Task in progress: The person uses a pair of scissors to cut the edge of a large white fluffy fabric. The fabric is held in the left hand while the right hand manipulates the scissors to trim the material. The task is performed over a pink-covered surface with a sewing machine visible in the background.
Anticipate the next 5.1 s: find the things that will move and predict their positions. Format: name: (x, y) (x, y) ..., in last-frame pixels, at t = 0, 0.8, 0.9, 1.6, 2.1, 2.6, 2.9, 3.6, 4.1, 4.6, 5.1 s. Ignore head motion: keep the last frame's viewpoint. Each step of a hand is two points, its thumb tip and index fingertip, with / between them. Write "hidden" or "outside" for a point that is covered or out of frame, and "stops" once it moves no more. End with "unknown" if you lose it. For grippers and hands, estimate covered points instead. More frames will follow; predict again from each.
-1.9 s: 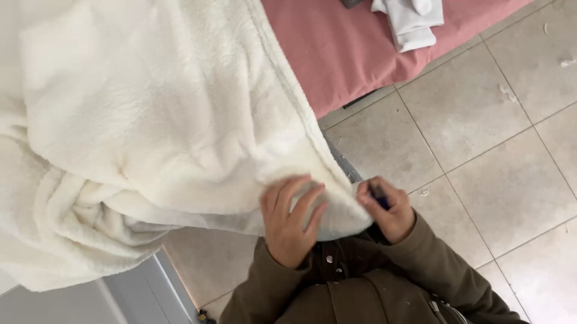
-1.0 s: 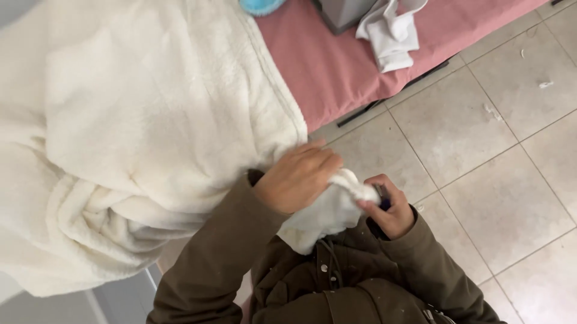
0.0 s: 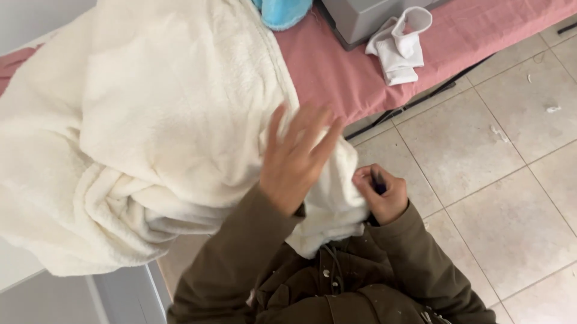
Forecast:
large white fluffy fabric: (167, 140) (169, 157) (169, 157) (175, 153) (169, 154) (176, 149) (180, 140) (185, 162) (188, 156) (194, 149) (196, 144)
small blue-handled thread scissors: (379, 186) (405, 187) (405, 189) (365, 177) (399, 205) (384, 240) (383, 222) (381, 227) (380, 224) (388, 220) (390, 216)
left hand: (322, 136)/(337, 121) (266, 253)/(273, 241) (267, 252)/(273, 242) (304, 241)/(312, 235) (350, 199)/(327, 186) (341, 105)/(302, 114) (334, 145)/(329, 115) (349, 230)/(342, 225) (344, 226)/(341, 229) (348, 231)/(348, 204) (335, 219)/(338, 215)
right hand: (356, 181)/(357, 181) (386, 189)/(390, 187) (385, 189)/(390, 187) (353, 186)/(352, 169) (379, 206)/(386, 199) (361, 242)/(362, 239) (365, 220)/(356, 216) (360, 231)/(364, 220) (365, 219)/(362, 225) (371, 219)/(365, 222) (374, 215)/(370, 220)

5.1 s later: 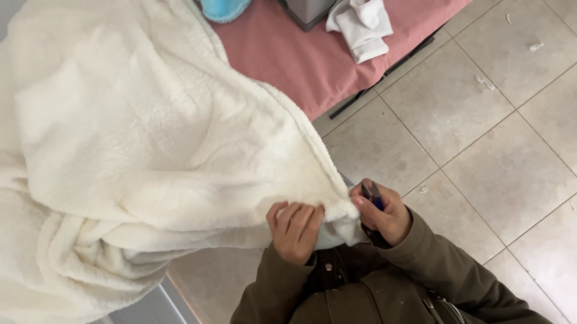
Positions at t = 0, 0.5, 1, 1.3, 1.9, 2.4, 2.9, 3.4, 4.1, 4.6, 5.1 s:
large white fluffy fabric: (153, 157) (169, 151) (169, 150) (172, 146) (172, 147) (171, 145) (170, 146) (167, 145) (159, 140) (166, 149) (167, 148)
small blue-handled thread scissors: (373, 197) (389, 204) (387, 206) (393, 220) (374, 224) (368, 220) (398, 204) (390, 198) (379, 206) (374, 214) (370, 209)
left hand: (317, 210)/(319, 207) (349, 224)/(351, 209) (339, 222)/(356, 209) (337, 225)/(357, 213) (341, 229)/(358, 217) (346, 231)/(361, 219) (344, 232)/(362, 221) (338, 229)/(356, 219) (332, 223)/(334, 200) (347, 218)/(353, 210) (349, 221)/(351, 209)
right hand: (357, 199)/(354, 204) (372, 202)/(374, 200) (370, 206)/(370, 206) (395, 219)/(383, 211) (371, 231)/(368, 231) (374, 226)/(372, 236) (374, 218)/(378, 207) (371, 201)/(369, 201) (361, 206)/(361, 200) (361, 211)/(359, 204) (355, 213)/(357, 202)

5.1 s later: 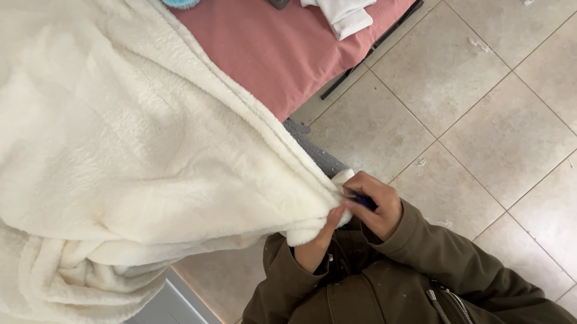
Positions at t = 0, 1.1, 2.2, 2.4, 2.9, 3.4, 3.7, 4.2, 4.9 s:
small blue-handled thread scissors: (361, 199) (363, 219) (350, 207) (348, 203) (369, 192) (368, 189) (362, 193) (359, 186) (359, 212)
left hand: (340, 213)/(342, 200) (339, 209)/(346, 197) (340, 203)/(347, 192) (340, 203)/(346, 191) (343, 213)/(346, 196) (330, 200)/(335, 185) (329, 202)/(334, 191) (329, 201)/(327, 184) (331, 197)/(345, 189)
right hand: (346, 204)/(347, 193) (358, 227)/(355, 222) (360, 214)/(357, 226) (360, 210)/(356, 223) (353, 204)/(357, 182) (350, 192)/(350, 190) (349, 194)/(348, 194) (346, 190)/(346, 190) (360, 223)/(352, 218)

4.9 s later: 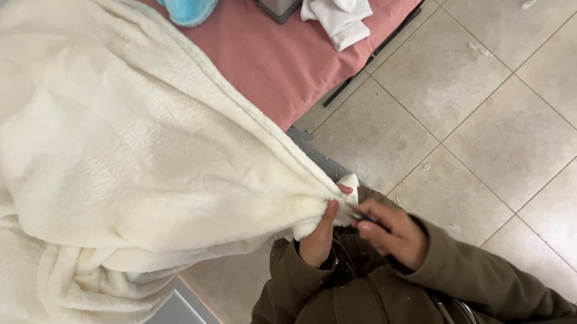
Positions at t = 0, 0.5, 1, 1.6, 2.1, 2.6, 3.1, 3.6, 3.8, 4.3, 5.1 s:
small blue-handled thread scissors: (362, 216) (349, 206) (354, 200) (355, 176) (361, 182) (360, 195) (364, 194) (360, 223) (367, 225) (381, 217) (370, 216)
left hand: (334, 202)/(347, 193) (337, 203)/(348, 196) (335, 205)/(335, 191) (326, 202)/(326, 184) (326, 199)/(331, 186) (330, 200)/(337, 187) (328, 200)/(329, 184) (324, 200)/(330, 189) (335, 207)/(341, 193) (331, 222)/(326, 213) (329, 200)/(326, 181)
right hand: (364, 226)/(355, 222) (358, 213)/(353, 221) (359, 204)/(356, 217) (343, 182)/(341, 186) (348, 187)/(346, 188) (336, 203)/(345, 192) (342, 202)/(348, 195) (338, 219)/(346, 207) (354, 215)/(358, 208) (360, 211)/(362, 201) (353, 209)/(357, 200)

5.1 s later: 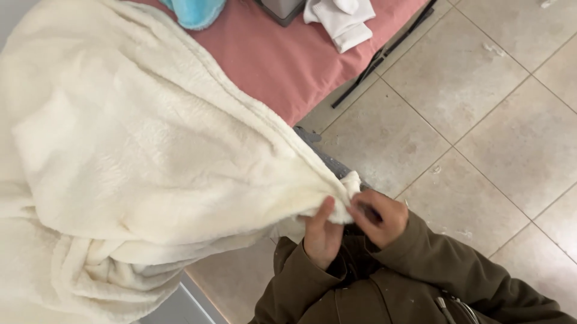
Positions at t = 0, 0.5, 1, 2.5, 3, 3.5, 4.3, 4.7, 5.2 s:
small blue-handled thread scissors: (370, 213) (357, 225) (369, 194) (369, 209) (370, 200) (372, 204) (367, 198) (364, 202) (369, 243)
left hand: (328, 198)/(325, 178) (336, 209)/(343, 197) (337, 210)/(333, 190) (335, 213)/(334, 195) (335, 215)/(333, 195) (333, 217)/(332, 195) (336, 222)/(333, 205) (336, 221)/(342, 209) (337, 228)/(337, 215)
right hand: (352, 207)/(356, 197) (339, 223)/(351, 212) (352, 198)/(350, 201) (347, 211)/(349, 207) (352, 203)/(350, 201) (357, 209)/(356, 202) (351, 208)/(348, 206) (356, 216)/(348, 208) (366, 225)/(356, 245)

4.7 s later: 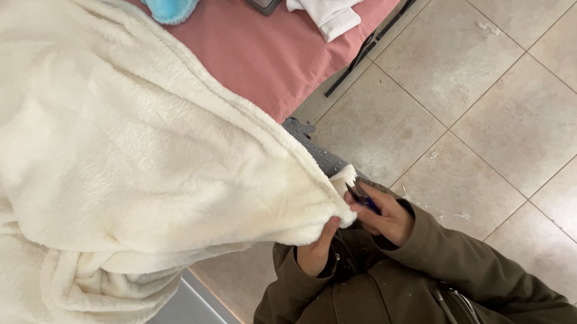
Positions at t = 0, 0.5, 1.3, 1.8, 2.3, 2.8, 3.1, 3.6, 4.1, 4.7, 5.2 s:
large white fluffy fabric: (140, 162) (137, 157) (141, 161) (140, 156) (136, 165) (138, 161) (141, 169) stops
small blue-handled thread scissors: (363, 198) (370, 240) (354, 221) (360, 202) (367, 206) (369, 197) (368, 210) (364, 205) (371, 199) (371, 234) (352, 212)
left hand: (335, 218)/(341, 205) (337, 224)/(337, 211) (341, 220)/(341, 207) (338, 215)/(339, 200) (329, 211)/(335, 195) (331, 211)/(331, 195) (339, 210)/(343, 195) (337, 211)/(343, 199) (334, 212)/(332, 196) (343, 220)/(351, 223) (342, 221)/(345, 210)
right hand: (356, 212)/(348, 204) (367, 222)/(356, 242) (363, 220)/(360, 236) (349, 212)/(341, 210) (352, 207)/(347, 209) (357, 198)/(351, 204) (355, 205)/(350, 208) (349, 203)/(346, 202) (373, 193)/(357, 197) (367, 218)/(360, 238) (363, 213)/(369, 234)

